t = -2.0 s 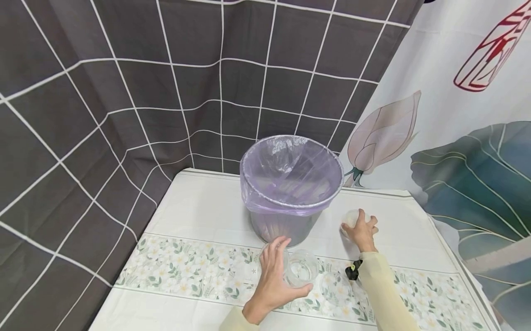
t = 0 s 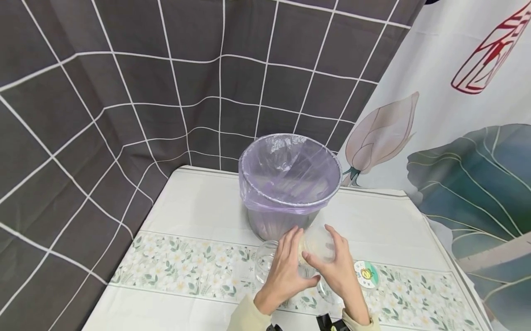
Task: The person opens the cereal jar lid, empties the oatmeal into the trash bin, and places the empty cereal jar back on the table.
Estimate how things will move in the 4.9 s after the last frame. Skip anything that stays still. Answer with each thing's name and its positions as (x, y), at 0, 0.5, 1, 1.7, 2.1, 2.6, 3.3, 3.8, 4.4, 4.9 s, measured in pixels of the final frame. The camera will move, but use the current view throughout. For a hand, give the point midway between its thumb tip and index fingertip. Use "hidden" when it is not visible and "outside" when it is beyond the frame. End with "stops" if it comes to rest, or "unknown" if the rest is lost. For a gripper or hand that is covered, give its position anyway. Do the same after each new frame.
clear plastic oatmeal jar: (313, 246) (303, 254) (298, 256) (291, 260) (290, 260) (289, 260) (280, 266) (281, 265) (279, 260) (279, 261)
translucent plastic jar lid: (319, 244) (311, 252) (307, 252) (301, 254) (300, 255) (300, 254) (294, 265) (295, 264) (293, 259) (294, 260)
left hand: (315, 255) (308, 251) (302, 258) (299, 258) (298, 258) (298, 261) (296, 271) (293, 267) (289, 261) (286, 257)
right hand: (320, 241) (311, 248) (309, 242) (297, 241) (295, 243) (295, 246) (282, 262) (287, 258) (290, 254) (294, 247)

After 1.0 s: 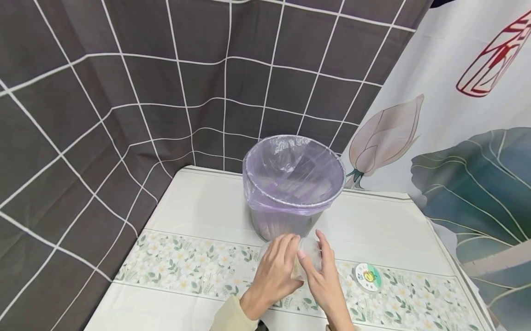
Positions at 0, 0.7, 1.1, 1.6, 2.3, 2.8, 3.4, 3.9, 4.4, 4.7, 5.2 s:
clear plastic oatmeal jar: (300, 257) (294, 260) (292, 261) (291, 260) (282, 266) (283, 266) (281, 261) (282, 261) (281, 261) (281, 262) (277, 267)
translucent plastic jar lid: (309, 253) (304, 255) (303, 255) (303, 254) (297, 265) (297, 265) (295, 260) (296, 261) (296, 260) (296, 261) (293, 267)
left hand: (304, 258) (302, 258) (300, 259) (300, 261) (299, 272) (296, 267) (292, 261) (288, 257) (289, 260) (290, 263) (290, 272)
right hand: (312, 243) (300, 241) (298, 243) (297, 247) (285, 261) (290, 258) (293, 254) (297, 248) (295, 249) (291, 254) (286, 268)

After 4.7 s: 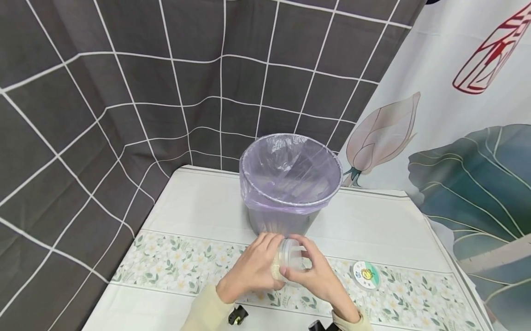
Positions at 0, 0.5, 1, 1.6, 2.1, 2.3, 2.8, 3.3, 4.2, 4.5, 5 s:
clear plastic oatmeal jar: (278, 261) (274, 266) (274, 269) (277, 271) (275, 271) (275, 269) (274, 269) (271, 263) (269, 254) (269, 252) (268, 242)
translucent plastic jar lid: (293, 260) (290, 266) (289, 270) (293, 267) (292, 269) (293, 268) (294, 267) (310, 259) (327, 254) stops
left hand: (287, 262) (287, 271) (286, 274) (288, 271) (288, 272) (287, 271) (286, 270) (276, 264) (274, 254) (274, 252) (272, 242)
right hand: (289, 253) (284, 268) (282, 273) (292, 253) (288, 260) (286, 261) (287, 262) (305, 252) (327, 247) (332, 245) (333, 246)

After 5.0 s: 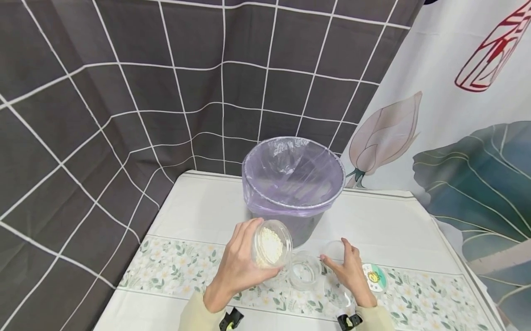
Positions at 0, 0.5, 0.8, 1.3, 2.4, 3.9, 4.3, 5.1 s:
clear plastic oatmeal jar: (271, 245) (272, 239) (273, 237) (273, 232) (273, 218) (271, 186) (272, 180) (268, 174)
left hand: (275, 245) (276, 239) (276, 237) (276, 232) (278, 217) (275, 184) (275, 177) (271, 172)
right hand: (338, 249) (338, 253) (337, 254) (335, 254) (337, 251) (350, 197) (358, 180) (342, 157)

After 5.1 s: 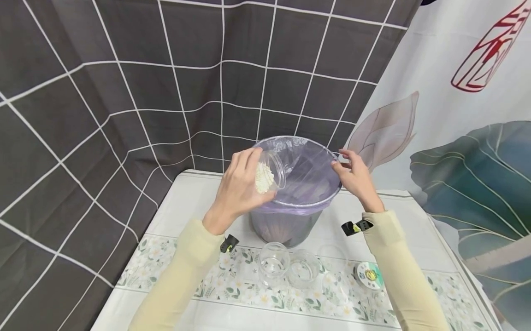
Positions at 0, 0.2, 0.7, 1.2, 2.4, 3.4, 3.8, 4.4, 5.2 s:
clear plastic oatmeal jar: (267, 173) (267, 172) (265, 170) (267, 166) (269, 165) (271, 166) (274, 166) (277, 166) (279, 165)
left hand: (270, 170) (270, 169) (268, 167) (269, 164) (271, 160) (275, 159) (279, 158) (283, 161) (290, 165)

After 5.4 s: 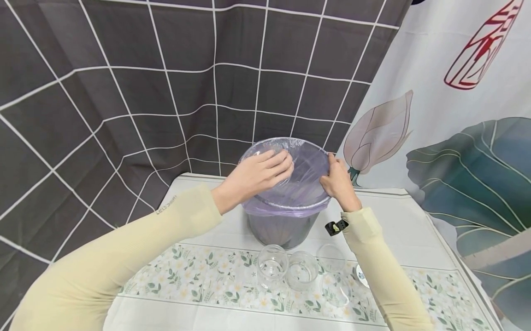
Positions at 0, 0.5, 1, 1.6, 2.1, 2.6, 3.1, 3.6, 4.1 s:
left hand: (285, 166) (289, 172) (277, 166) (275, 171) (275, 169) (288, 163) (283, 157) (273, 153) (268, 165)

